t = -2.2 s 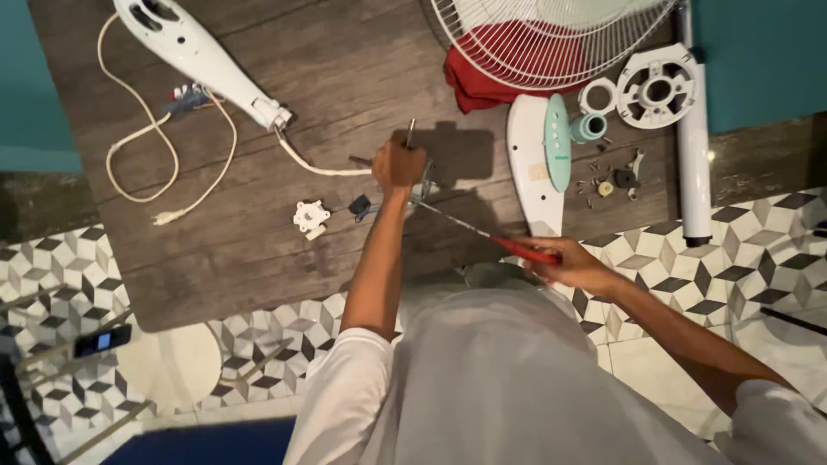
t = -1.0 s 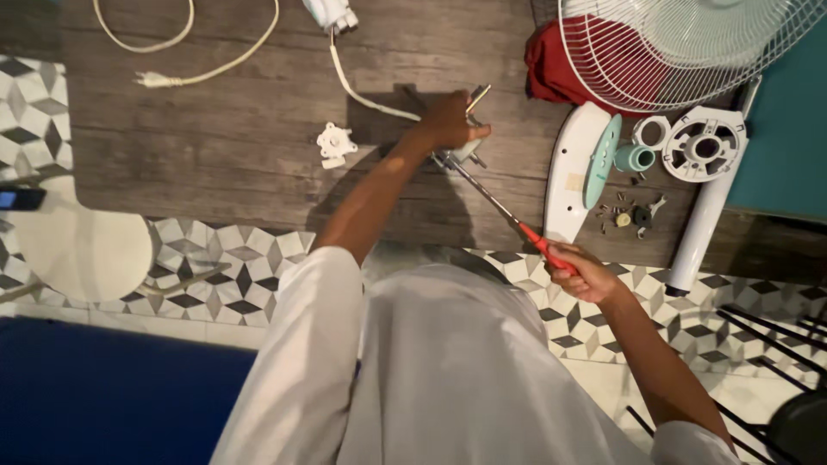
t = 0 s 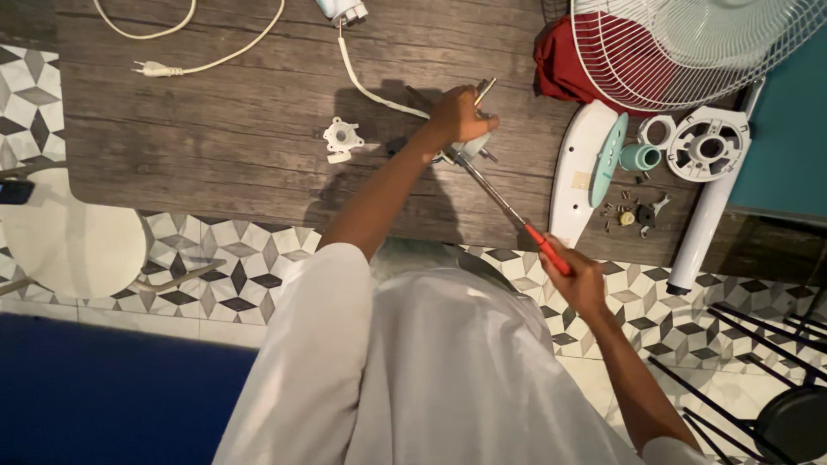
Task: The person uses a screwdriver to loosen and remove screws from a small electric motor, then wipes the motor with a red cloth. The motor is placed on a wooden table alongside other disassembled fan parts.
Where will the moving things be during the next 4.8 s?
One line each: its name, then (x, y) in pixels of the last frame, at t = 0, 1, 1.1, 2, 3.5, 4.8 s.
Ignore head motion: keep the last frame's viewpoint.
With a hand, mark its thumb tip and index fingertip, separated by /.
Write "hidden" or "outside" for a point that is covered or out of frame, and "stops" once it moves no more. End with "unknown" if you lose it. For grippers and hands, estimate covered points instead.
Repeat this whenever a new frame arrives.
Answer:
red-handled screwdriver: (519, 220) (545, 204) (543, 204) (519, 238) (480, 232) (521, 173)
small gray electric motor: (468, 138) (477, 135) (480, 135) (458, 161) (457, 203) (464, 221)
left hand: (494, 122)/(473, 108) (505, 110)/(484, 103) (506, 112)/(484, 106) (471, 119)/(470, 135) (449, 206)/(457, 189) (439, 196)/(439, 191)
right hand: (540, 260)/(548, 235) (573, 226)/(582, 228) (569, 227)/(580, 230) (541, 282)/(546, 263) (480, 269)/(482, 254) (523, 226)/(535, 208)

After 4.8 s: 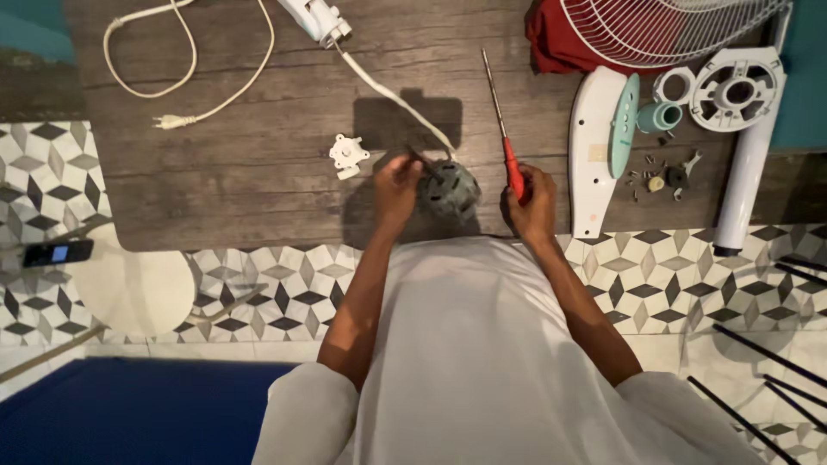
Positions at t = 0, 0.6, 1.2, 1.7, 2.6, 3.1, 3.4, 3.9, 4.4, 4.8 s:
red-handled screwdriver: (504, 133) (506, 135) (507, 142) (506, 143) (507, 143) (547, 126) (561, 119) (497, 148) (498, 150) (493, 158)
small gray electric motor: (448, 189) (474, 184) (463, 152) (467, 152) (452, 125) (455, 97) (416, 94) (403, 130) (410, 126) (417, 127)
left hand: (419, 165)/(420, 161) (472, 173)/(476, 164) (456, 120)/(453, 102) (482, 189)/(452, 122) (461, 108)/(450, 105) (425, 73)/(441, 82) (380, 73)/(407, 73) (363, 116)/(377, 109) (363, 129)/(382, 115) (376, 123)/(387, 115)
right hand: (513, 189)/(522, 169) (513, 191)/(526, 171) (505, 195)/(520, 173) (504, 192)/(519, 176) (516, 188)/(522, 181) (546, 185)/(556, 167) (560, 188)/(582, 163) (522, 200)/(524, 181) (520, 200)/(520, 184) (514, 207)/(511, 191)

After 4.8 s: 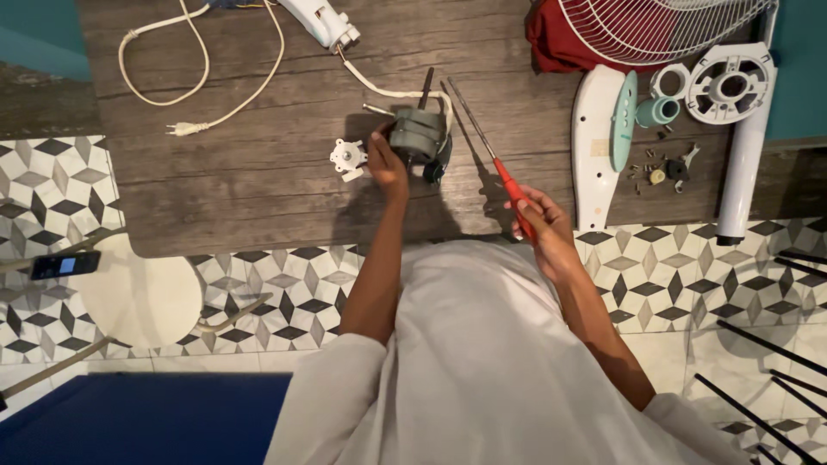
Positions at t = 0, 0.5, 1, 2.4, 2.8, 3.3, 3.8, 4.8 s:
red-handled screwdriver: (495, 158) (450, 163) (396, 200) (390, 195) (386, 191) (383, 187) (382, 187) (376, 178)
small gray electric motor: (417, 134) (414, 112) (424, 107) (424, 96) stops
left hand: (377, 135)/(387, 125) (397, 108)/(396, 94) (396, 103)/(407, 88) (398, 115)/(409, 79) (397, 112)/(408, 76) (398, 110)/(409, 77) (399, 109)/(408, 76) (402, 108)/(406, 85)
right hand: (520, 204)/(516, 189) (456, 211)/(456, 190) (385, 238)/(392, 224) (376, 231)/(385, 218) (373, 224)/(382, 215) (367, 222)/(386, 208) (367, 228)/(385, 211) (363, 220)/(384, 207)

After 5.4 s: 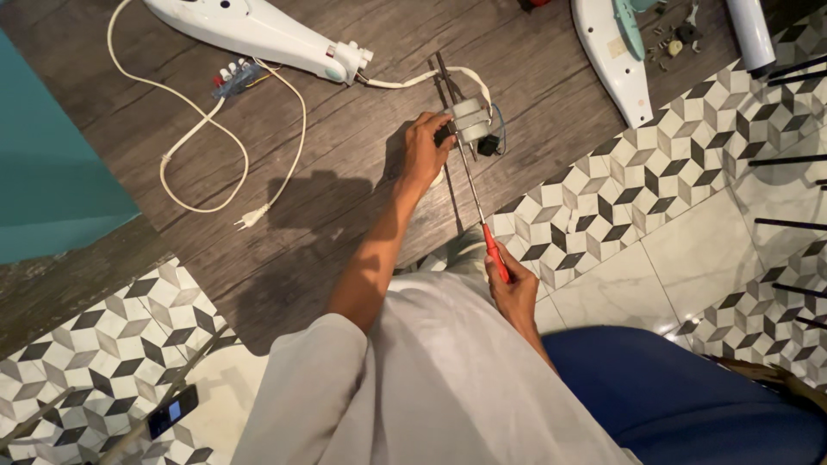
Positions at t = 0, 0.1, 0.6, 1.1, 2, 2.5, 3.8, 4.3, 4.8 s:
red-handled screwdriver: (482, 217) (481, 217) (480, 222) (479, 222) (473, 216) (478, 217) (467, 214) (486, 205) (466, 211)
small gray electric motor: (470, 120) (469, 119) (468, 123) (471, 122) (463, 119) (463, 119) (455, 117) (459, 111) (451, 115)
left hand: (454, 140)/(451, 116) (453, 140)/(450, 117) (453, 144)/(449, 119) (455, 144)/(451, 119) (458, 156)/(454, 99) (453, 148)/(453, 98) (446, 142)/(445, 95) (450, 142)/(447, 91) (448, 142)/(440, 90)
right hand: (487, 259)/(494, 242) (486, 258)/(492, 241) (484, 261)/(487, 241) (486, 259)/(485, 242) (489, 259)/(471, 246) (485, 256)/(479, 264) (486, 251)/(464, 240) (494, 253)/(502, 225) (472, 260)/(477, 242)

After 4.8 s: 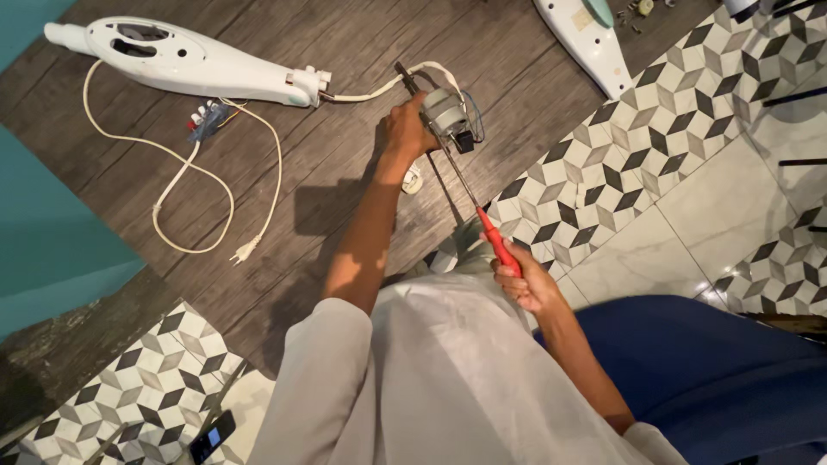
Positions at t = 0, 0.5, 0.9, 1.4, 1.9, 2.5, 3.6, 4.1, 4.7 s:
red-handled screwdriver: (476, 205) (491, 205) (494, 196) (488, 193) (485, 193) (481, 198) (488, 203) stops
left hand: (445, 140)/(427, 91) (439, 149)/(421, 90) (427, 129)/(422, 102) (426, 127)/(417, 110) (424, 127)/(421, 105) (420, 131)/(425, 107) (427, 132)/(430, 111) (430, 126)/(433, 119) (439, 121)/(431, 125)
right hand: (491, 253)/(492, 234) (536, 236)/(512, 248) (524, 237)/(521, 227) (529, 233)/(521, 225) (526, 230)/(509, 230) (515, 239)/(497, 238) (495, 243)/(497, 242) (493, 236)/(506, 230) (489, 236)/(502, 229)

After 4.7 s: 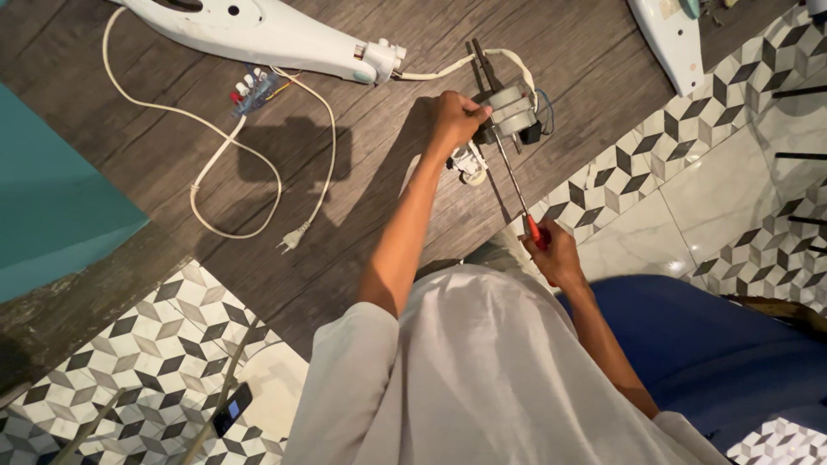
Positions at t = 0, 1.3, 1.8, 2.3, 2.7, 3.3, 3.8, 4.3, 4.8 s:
red-handled screwdriver: (523, 205) (552, 153) (499, 71) (499, 80) stops
small gray electric motor: (509, 111) (485, 125) (482, 141) (468, 148) stops
small metal screw: hidden hidden hidden hidden hidden (413, 104) (540, 50) (639, 52) (713, 69)
left hand: (491, 110)/(480, 112) (472, 127)/(457, 129) (465, 143)/(462, 143) (445, 122)/(445, 121) (421, 121)/(415, 119) (418, 103)/(411, 104) (543, 50)/(541, 45) (654, 63)/(666, 48) (656, 98)/(662, 78)
right hand: (522, 237)/(534, 231) (577, 184)/(585, 175) (551, 95)/(554, 79) (547, 94)/(550, 79) (412, 62)/(400, 49) (403, 69)/(399, 67) (551, 50)/(541, 44) (647, 67)/(642, 65) (711, 69)/(711, 67)

